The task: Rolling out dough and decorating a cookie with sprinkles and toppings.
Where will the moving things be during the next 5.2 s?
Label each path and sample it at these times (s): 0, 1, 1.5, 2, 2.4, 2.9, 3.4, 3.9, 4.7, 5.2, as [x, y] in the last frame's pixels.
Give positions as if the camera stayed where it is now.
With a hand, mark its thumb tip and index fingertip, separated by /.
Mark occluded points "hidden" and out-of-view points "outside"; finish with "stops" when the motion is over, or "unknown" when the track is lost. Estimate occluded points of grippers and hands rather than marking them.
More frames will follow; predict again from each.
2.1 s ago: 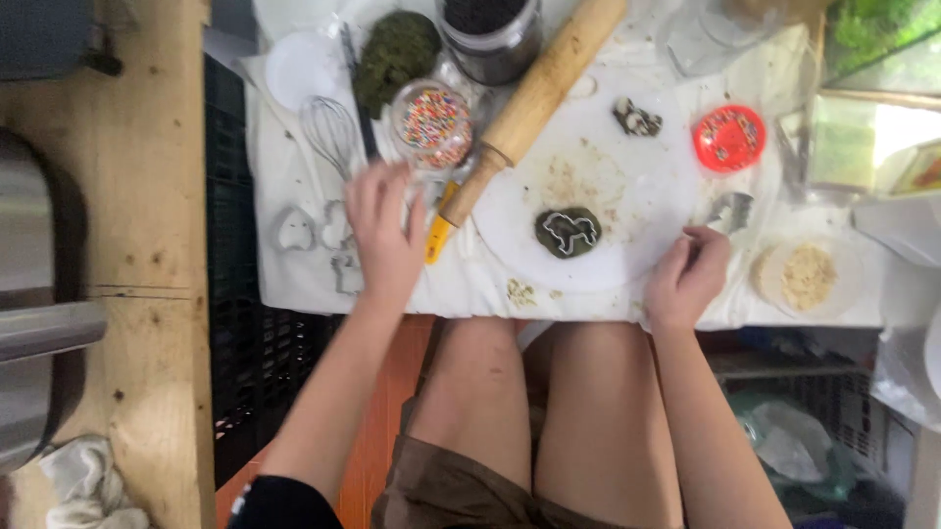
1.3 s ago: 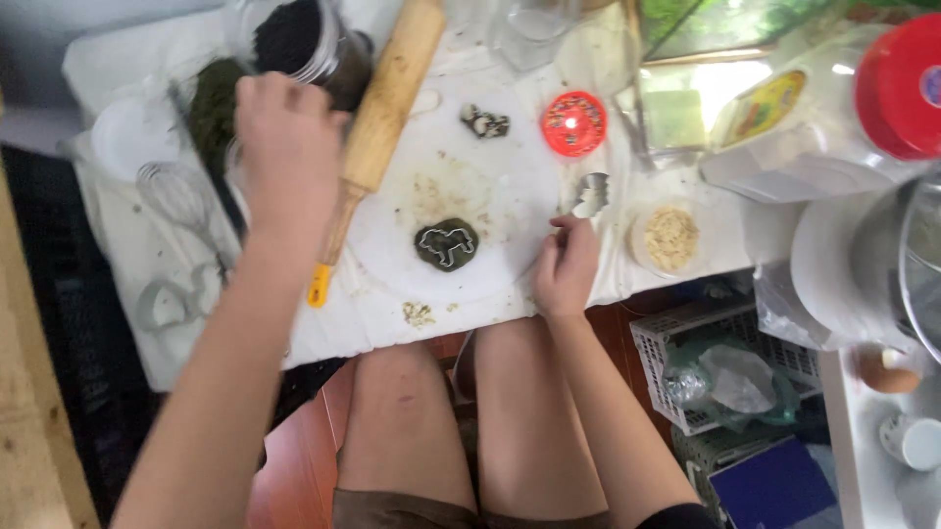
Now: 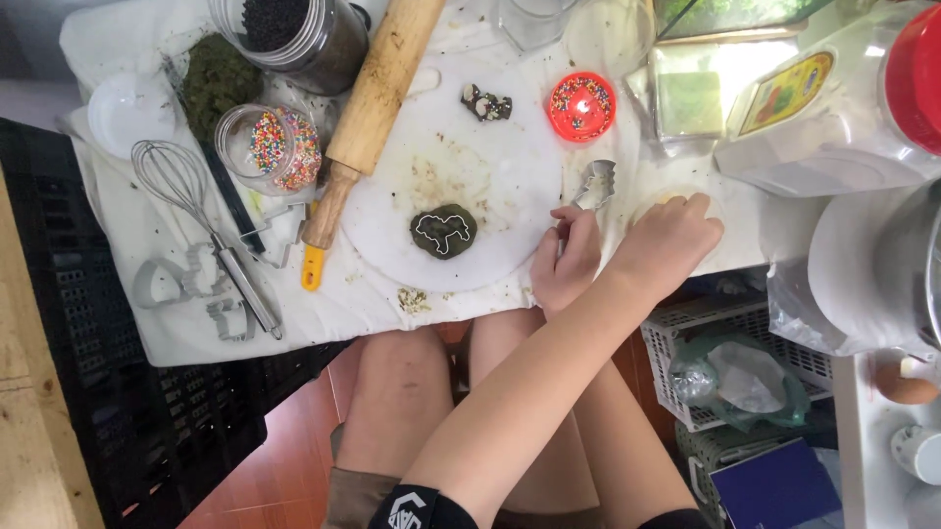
pinch of almond slices: hidden [416, 226] [430, 233] hidden hidden hidden hidden hidden [448, 226] [446, 228]
left hand: [690, 243]/[693, 241] [414, 225]/[414, 221] [424, 235]/[425, 232] [440, 239]/[437, 232] [447, 230]/[449, 225] [447, 227]/[453, 222] [446, 223]/[453, 218] [422, 229]/[438, 219] [437, 233]/[436, 224] [431, 238]/[438, 232]

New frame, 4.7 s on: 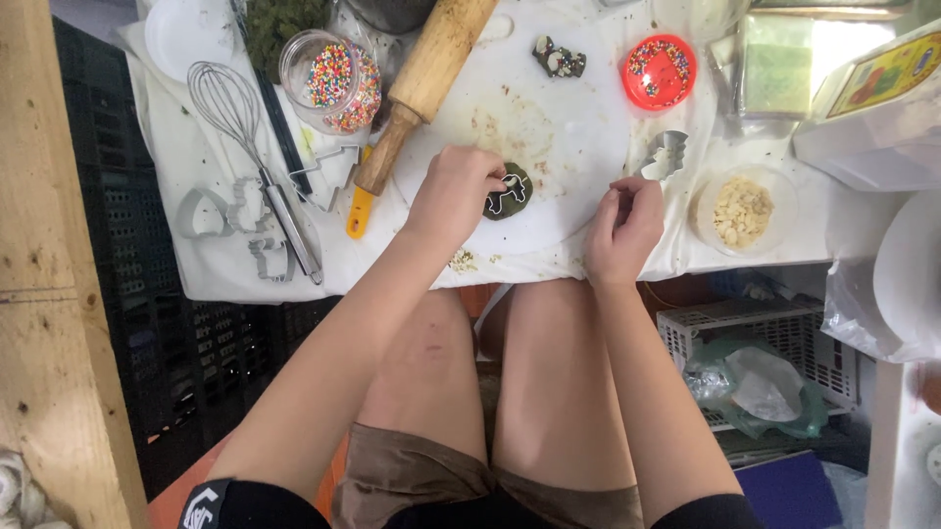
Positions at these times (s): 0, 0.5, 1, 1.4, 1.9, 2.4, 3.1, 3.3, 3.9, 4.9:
pinch of rainbow sprinkles: hidden hidden hidden hidden hidden hidden hidden hidden [405, 111] [495, 175]
left hand: [500, 185]/[499, 176] [492, 191]/[500, 185] [486, 192]/[499, 196] [482, 199]/[500, 199] [479, 190]/[500, 186] [428, 147]/[461, 129] [320, 82]/[329, 68] [320, 88]/[326, 73] [408, 114]/[404, 97] [479, 184]/[488, 187]

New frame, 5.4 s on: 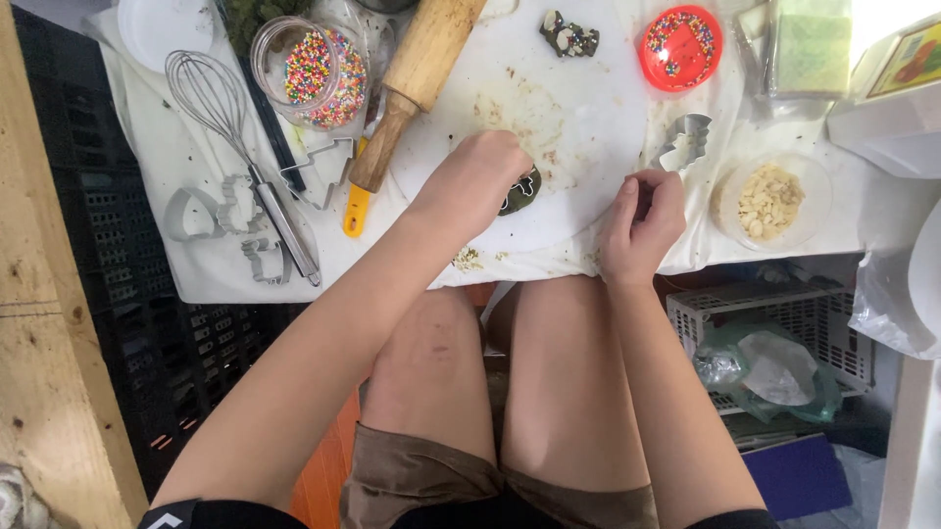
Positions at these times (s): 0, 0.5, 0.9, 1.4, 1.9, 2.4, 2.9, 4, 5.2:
left hand: [503, 171]/[511, 176] [499, 176]/[504, 180] [497, 182]/[497, 180] [515, 177]/[517, 176] [530, 178]/[531, 171] [531, 182]/[538, 169] [538, 180]/[548, 165] [533, 177]/[547, 165] [530, 175]/[547, 165]

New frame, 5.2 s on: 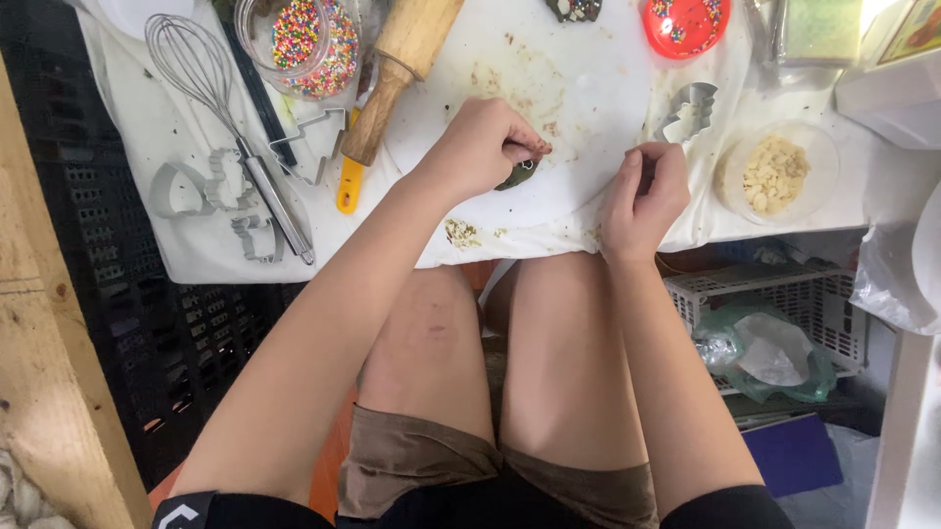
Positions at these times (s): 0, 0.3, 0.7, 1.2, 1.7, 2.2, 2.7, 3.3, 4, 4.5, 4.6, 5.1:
pinch of rainbow sprinkles: [543, 150] [543, 149] [521, 134] [509, 159] [506, 163] [504, 162] [506, 165] [488, 143] [506, 163] stops
left hand: [530, 154]/[547, 143] [528, 156]/[545, 144] [505, 143]/[521, 130] [507, 171]/[509, 156] [496, 175]/[509, 155] [497, 168]/[507, 158] [497, 176]/[507, 161] [486, 149]/[487, 142] [473, 158]/[478, 152] [561, 124]/[558, 100] [606, 96]/[613, 74] [668, 37]/[674, 37]
right hand: [636, 153]/[635, 160] [635, 152]/[635, 159] [637, 153]/[634, 161] [636, 153]/[633, 160] [635, 155]/[633, 161] [633, 154]/[631, 161] [631, 153]/[630, 160] [634, 159]/[633, 164] [633, 169]/[629, 169] stops

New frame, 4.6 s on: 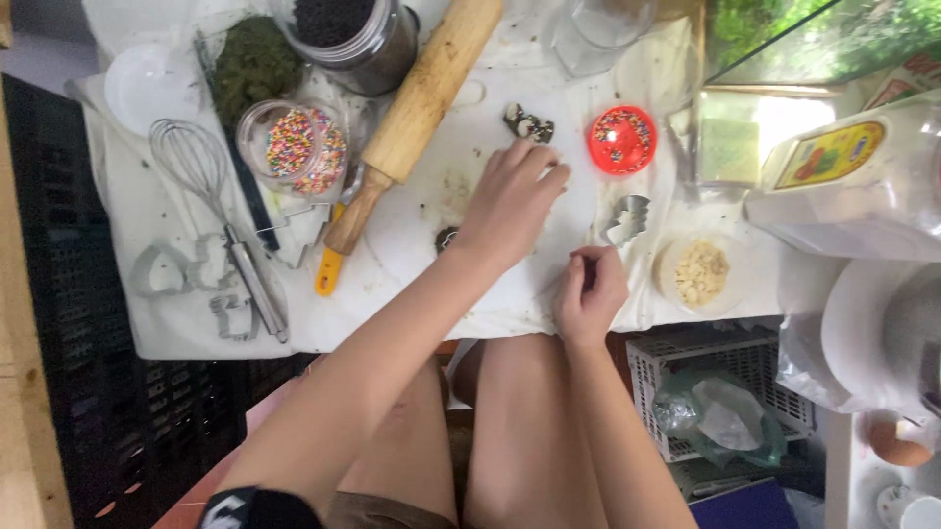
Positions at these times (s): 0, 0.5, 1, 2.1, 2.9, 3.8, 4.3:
left hand: [558, 195]/[563, 178] [612, 141]/[617, 141] [624, 135]/[633, 124] [469, 253]/[471, 242] [501, 223]/[519, 205] [624, 137]/[634, 115] [634, 132]/[645, 122]

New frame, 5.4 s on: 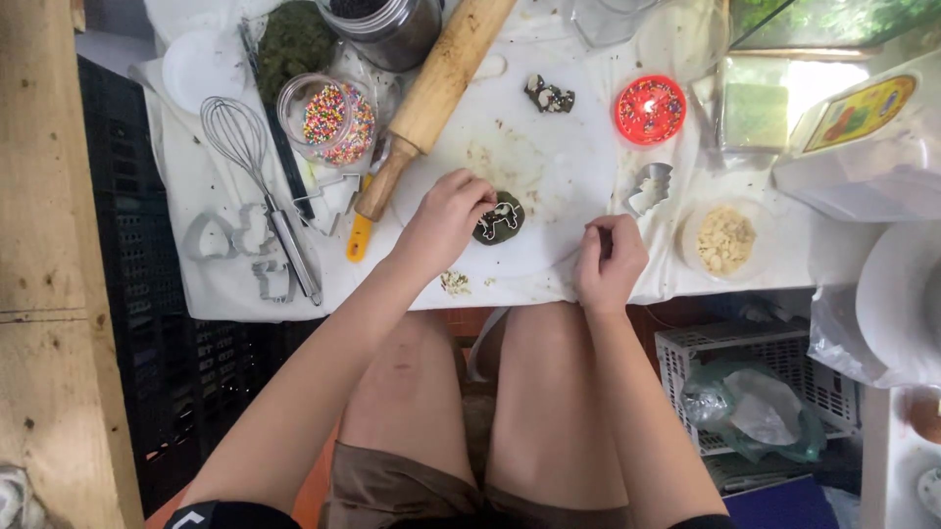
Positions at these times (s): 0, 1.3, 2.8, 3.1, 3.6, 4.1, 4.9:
left hand: [487, 208]/[488, 201] [489, 207]/[513, 196] [490, 250]/[472, 175] [489, 264]/[493, 212] stops
right hand: [595, 229]/[594, 229] [595, 226]/[595, 228] [573, 219]/[573, 203] [517, 218]/[522, 197] [526, 207]/[534, 206] [528, 200]/[537, 201] [534, 193]/[541, 191]

